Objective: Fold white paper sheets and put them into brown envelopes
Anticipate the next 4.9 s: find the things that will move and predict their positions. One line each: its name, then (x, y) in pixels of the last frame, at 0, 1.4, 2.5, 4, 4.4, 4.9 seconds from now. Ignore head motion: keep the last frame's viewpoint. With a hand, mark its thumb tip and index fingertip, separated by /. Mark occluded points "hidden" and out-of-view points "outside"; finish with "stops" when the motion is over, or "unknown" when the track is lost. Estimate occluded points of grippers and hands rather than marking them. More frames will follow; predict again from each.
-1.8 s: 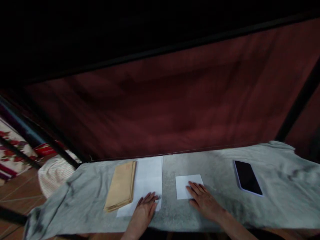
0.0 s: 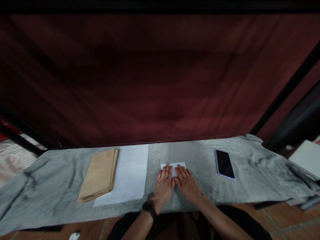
left hand: (172, 179)/(172, 168) (171, 180)/(170, 167) (169, 185)/(166, 173) (161, 186)/(170, 182) (172, 182)/(170, 171) (172, 185)/(169, 172)
right hand: (176, 178)/(175, 169) (177, 181)/(175, 171) (179, 180)/(180, 169) (183, 180)/(176, 175) (176, 180)/(173, 171) (177, 181)/(177, 170)

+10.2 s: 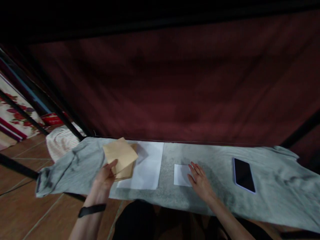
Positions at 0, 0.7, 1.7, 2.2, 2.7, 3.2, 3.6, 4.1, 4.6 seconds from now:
brown envelope: (121, 155) (170, 156) (169, 169) (170, 168) (172, 169) (174, 169) (175, 174) (175, 173) (167, 166)
left hand: (118, 162)/(118, 160) (175, 165)/(172, 162) (176, 185)/(176, 158) (174, 184)/(176, 159) (174, 183)/(177, 159) (176, 182)/(181, 161) (177, 187)/(184, 167) (173, 185)/(180, 164) (165, 178)/(168, 156)
right hand: (189, 175)/(188, 167) (184, 165)/(181, 162) (182, 166)/(180, 165) (183, 166)/(183, 167) (188, 165)/(188, 167) (189, 171)/(186, 172) (190, 175)/(185, 172) (190, 172)/(186, 170) (195, 160)/(192, 160)

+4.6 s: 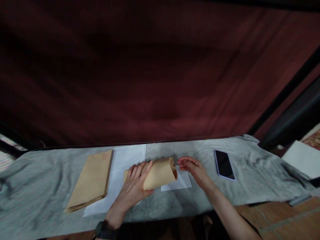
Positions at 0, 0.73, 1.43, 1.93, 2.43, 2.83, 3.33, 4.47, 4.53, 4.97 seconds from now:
folded white paper: (178, 181) (178, 181) (178, 181) (182, 181) (195, 166) (192, 170) (203, 167) (199, 165) (198, 164) (200, 167)
brown envelope: (151, 175) (157, 179) (147, 175) (143, 178) (143, 177) (143, 176) (146, 175) (159, 176) stops
left hand: (151, 187)/(152, 162) (157, 192)/(160, 167) (146, 186)/(147, 162) (140, 189)/(143, 164) (140, 190)/(142, 164) (140, 187)/(142, 162) (143, 184)/(145, 162) (158, 187)/(158, 163) stops
right hand: (183, 161)/(178, 162) (175, 183)/(169, 180) (183, 165)/(181, 163) (182, 177)/(186, 171) (192, 161)/(193, 160) (185, 166)/(185, 170) (185, 168)/(186, 171) (175, 171)/(175, 177) stops

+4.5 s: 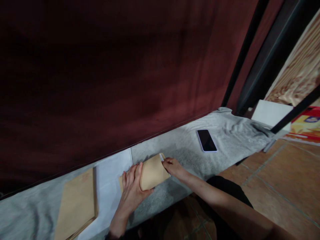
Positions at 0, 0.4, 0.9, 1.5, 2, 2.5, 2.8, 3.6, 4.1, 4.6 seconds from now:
folded white paper: (162, 158) (165, 160) (164, 157) (168, 154) hidden hidden hidden hidden hidden hidden
brown envelope: (146, 175) (147, 176) (146, 173) (150, 169) (153, 154) (154, 155) (153, 156) (148, 145) (152, 157) (154, 159)
left hand: (149, 186)/(141, 164) (149, 185)/(142, 163) (149, 184)/(142, 163) (149, 181)/(142, 162) (163, 170)/(161, 169) (158, 172)/(156, 168) (157, 173)/(154, 168) (150, 169)/(148, 161) (152, 172)/(149, 165) (155, 179)/(150, 167)
right hand: (161, 164)/(163, 170) (162, 164)/(165, 171) (164, 163)/(162, 164) (165, 161)/(164, 160) (167, 159)/(166, 154) (166, 163)/(166, 161) (167, 165)/(166, 163) (165, 162)/(162, 161) (165, 168)/(161, 162) (168, 172)/(164, 160)

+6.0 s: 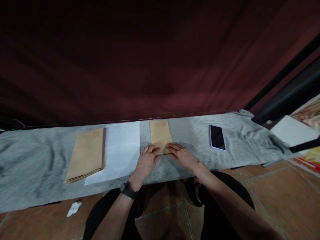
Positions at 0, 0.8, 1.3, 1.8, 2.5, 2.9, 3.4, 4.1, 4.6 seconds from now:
left hand: (159, 157)/(161, 151) (155, 153)/(159, 150) (167, 161)/(167, 151) (168, 138)/(169, 130) (166, 149)/(168, 140) (167, 164)/(168, 151) stops
right hand: (170, 155)/(165, 150) (164, 165)/(162, 153) (169, 164)/(167, 152) (167, 163)/(167, 152) (167, 164)/(167, 152) (169, 164)/(167, 153) (169, 159)/(165, 152) (163, 133)/(160, 127) (165, 153)/(163, 144)

